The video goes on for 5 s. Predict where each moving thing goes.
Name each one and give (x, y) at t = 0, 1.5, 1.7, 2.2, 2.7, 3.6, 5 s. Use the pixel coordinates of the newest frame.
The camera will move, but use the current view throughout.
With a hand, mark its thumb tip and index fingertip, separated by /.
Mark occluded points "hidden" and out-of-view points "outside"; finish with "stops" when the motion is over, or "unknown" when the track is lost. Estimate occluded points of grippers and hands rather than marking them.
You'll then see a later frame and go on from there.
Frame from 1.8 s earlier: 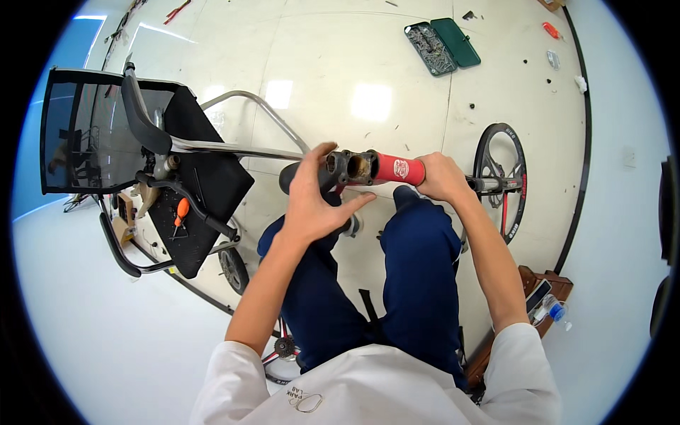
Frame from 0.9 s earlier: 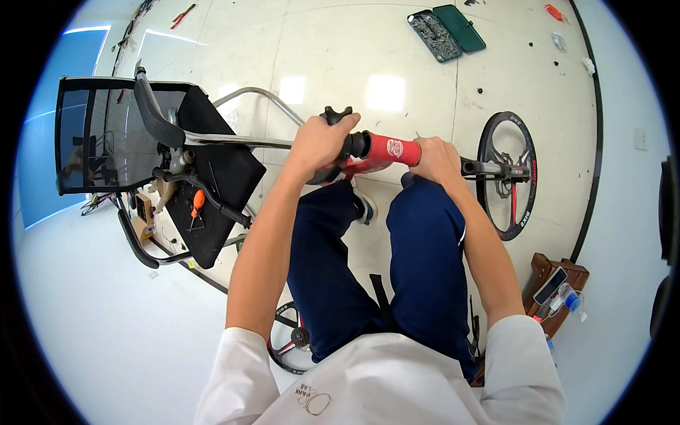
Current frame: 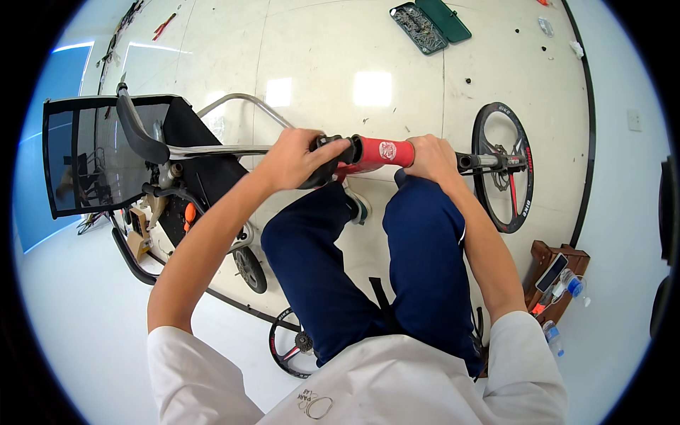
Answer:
red balance bike frame with saddle and front wheel: (389, 152) (384, 168) (381, 162) (389, 159) (386, 161) (391, 156) (395, 156)
black handlebar stem: (331, 151) (327, 170) (319, 166) (331, 162) (328, 162) (331, 172) (333, 159)
left hand: (344, 147)/(321, 155) (329, 170)/(313, 169) (305, 188)/(301, 149) (329, 161)/(349, 143) (342, 179)/(337, 154) (332, 146)/(345, 178) (342, 164)/(320, 152)

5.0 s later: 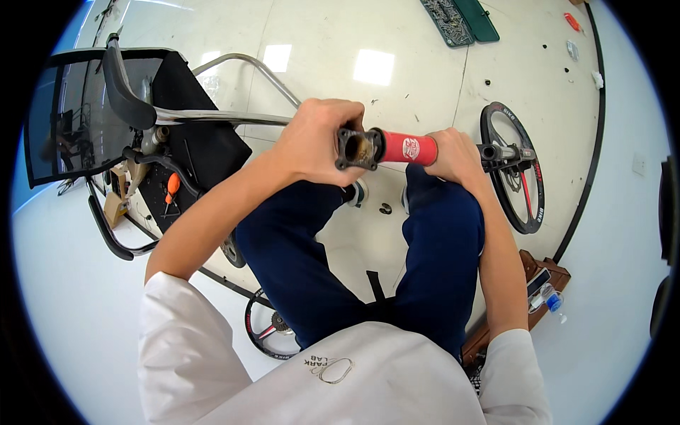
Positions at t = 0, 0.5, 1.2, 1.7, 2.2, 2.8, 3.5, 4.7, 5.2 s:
red balance bike frame with saddle and front wheel: (411, 149) (402, 148) (410, 143) (407, 148) (416, 159) (446, 171) (421, 157) (480, 129) (480, 127)
black handlebar stem: (356, 148) (338, 137) (366, 120) (341, 143) (350, 166) (377, 181) (354, 143) (410, 83) (510, 36)
left hand: (366, 155)/(342, 137) (375, 133)/(355, 137) (355, 113)/(364, 109) (328, 148)/(340, 128) (342, 190)/(347, 161) (357, 189)/(383, 167) (420, 172)/(392, 134) (490, 159)/(469, 132) (478, 165)/(456, 150)
right hand: (431, 160)/(424, 150) (422, 157)/(421, 148) (432, 157)/(431, 149) (429, 160)/(429, 152) (436, 169)/(432, 158) (449, 176)/(451, 167) (428, 169)/(429, 159) (473, 139)/(476, 130) (490, 130)/(497, 118)

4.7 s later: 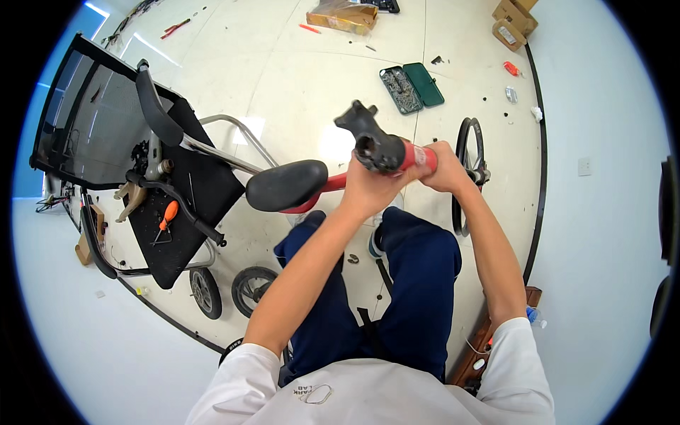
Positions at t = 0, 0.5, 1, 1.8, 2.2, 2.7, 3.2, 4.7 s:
red balance bike frame with saddle and front wheel: (419, 161) (418, 158) (474, 111) (497, 137) (486, 108) (471, 111) (465, 141) (474, 195)
black handlebar stem: (369, 136) (432, 93) (522, 58) (570, 67) (547, 37) (525, 18) (541, 43) (558, 149)
left hand: (425, 174)/(409, 161) (419, 183)/(403, 178) (461, 151)/(430, 136) (458, 150)/(433, 137) (463, 133)/(444, 115) (442, 144)/(423, 114) (439, 159)/(426, 132) (526, 204)/(512, 184)
right hand: (417, 174)/(419, 167) (425, 160)/(429, 151) (461, 122)/(466, 101) (561, 69)/(564, 63) (528, 28)/(549, 43) (501, 17)/(525, 29) (514, 38)/(535, 48) (547, 142)/(549, 150)

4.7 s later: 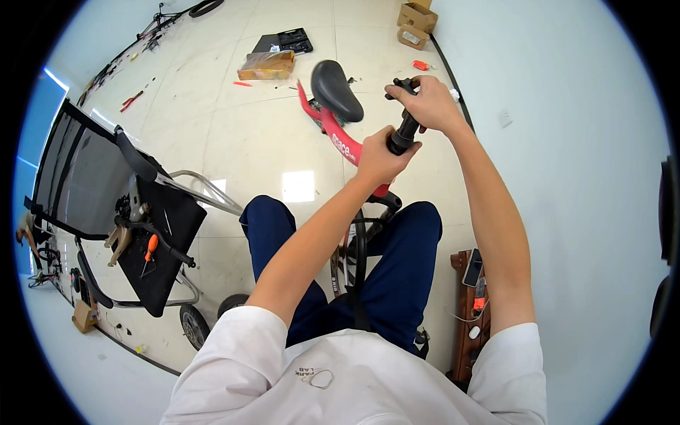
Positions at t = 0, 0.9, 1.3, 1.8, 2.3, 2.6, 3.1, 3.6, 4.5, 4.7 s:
red balance bike frame with saddle and front wheel: (359, 155) (396, 181) (376, 189) (357, 210) (330, 199) (289, 204) (287, 203) (289, 197) (278, 205) (282, 202)
black handlebar stem: (406, 91) (410, 102) (383, 110) (365, 141) (331, 134) (256, 149) (231, 123) (248, 116) (236, 159) (234, 146)
left hand: (412, 148)/(396, 140) (410, 183)/(388, 184) (393, 188)/(369, 192) (382, 213)/(362, 205) (365, 203)/(343, 181) (323, 208)/(294, 200) (317, 222)/(298, 202) (323, 210)/(303, 204) (315, 217)/(297, 208) (319, 214)/(299, 205)
right hand: (386, 90)/(405, 97) (385, 102)/(420, 117) (367, 113)/(389, 119) (351, 146)/(369, 146) (305, 137)/(341, 137) (236, 162)/(276, 150) (212, 141)/(250, 124) (232, 121)/(261, 116) (231, 178)/(234, 153) (219, 164)/(232, 150)

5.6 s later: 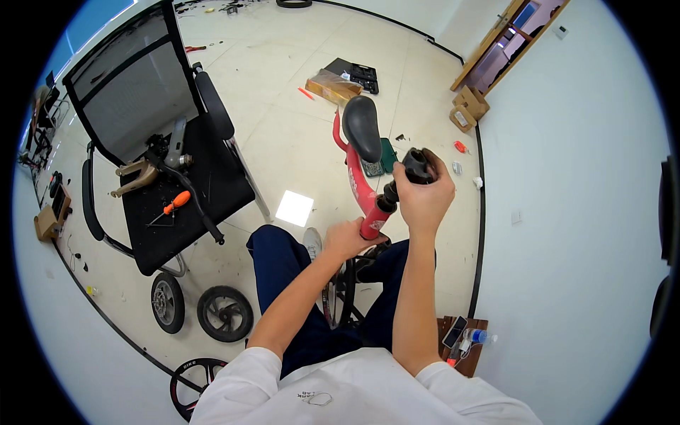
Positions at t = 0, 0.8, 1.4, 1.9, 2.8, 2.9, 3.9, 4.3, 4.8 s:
red balance bike frame with saddle and front wheel: (373, 220) (366, 221) (359, 225) (365, 226) (365, 245) (367, 244) (385, 253) (384, 259) (365, 218)
black handlebar stem: (418, 168) (402, 167) (387, 160) (401, 161) (375, 193) (377, 193) (383, 208) (380, 214) (384, 241)
left hand: (386, 240)/(366, 229) (380, 243)/(358, 233) (373, 245)/(355, 231) (378, 247)/(359, 232) (384, 203)/(367, 175) (384, 200)/(368, 179) (389, 211)/(367, 204) (387, 225)/(368, 213) (394, 249)/(369, 240)
right hand: (402, 163)/(422, 151) (421, 141)/(412, 152) (382, 131)/(375, 149) (381, 159)/(392, 151) (412, 180)/(381, 184) (412, 181)/(382, 186) (403, 178)/(375, 197) (398, 174)/(377, 201) (395, 189)/(372, 223)

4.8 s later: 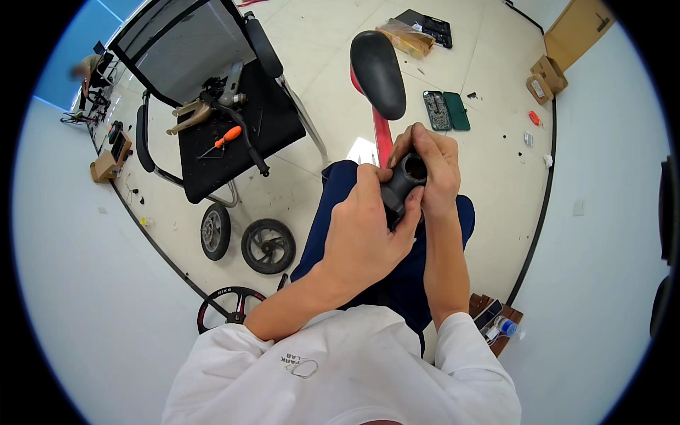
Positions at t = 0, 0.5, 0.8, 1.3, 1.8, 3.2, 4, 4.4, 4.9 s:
red balance bike frame with saddle and front wheel: (385, 154) (395, 211) (400, 149) (398, 197) (417, 154) (419, 206) (414, 203) (428, 214) (415, 177)
black handlebar stem: (404, 183) (419, 171) (424, 169) (440, 180) (477, 191) (467, 140) (456, 146) (453, 133) (434, 103)
left hand: (414, 195)/(387, 179) (411, 218)/(399, 169) (358, 202)/(401, 174) (466, 128)/(463, 152) (496, 135)/(492, 173) (432, 107)/(443, 125) (458, 72)/(489, 102) (448, 99)/(449, 80) (440, 92)/(441, 84)
right hand: (420, 125)/(395, 161) (434, 149)/(432, 130) (375, 162)/(440, 130) (417, 170)/(467, 162) (482, 157)/(490, 175) (523, 117)/(499, 122) (507, 113)/(465, 127) (453, 73)/(439, 105) (449, 112)/(442, 101)

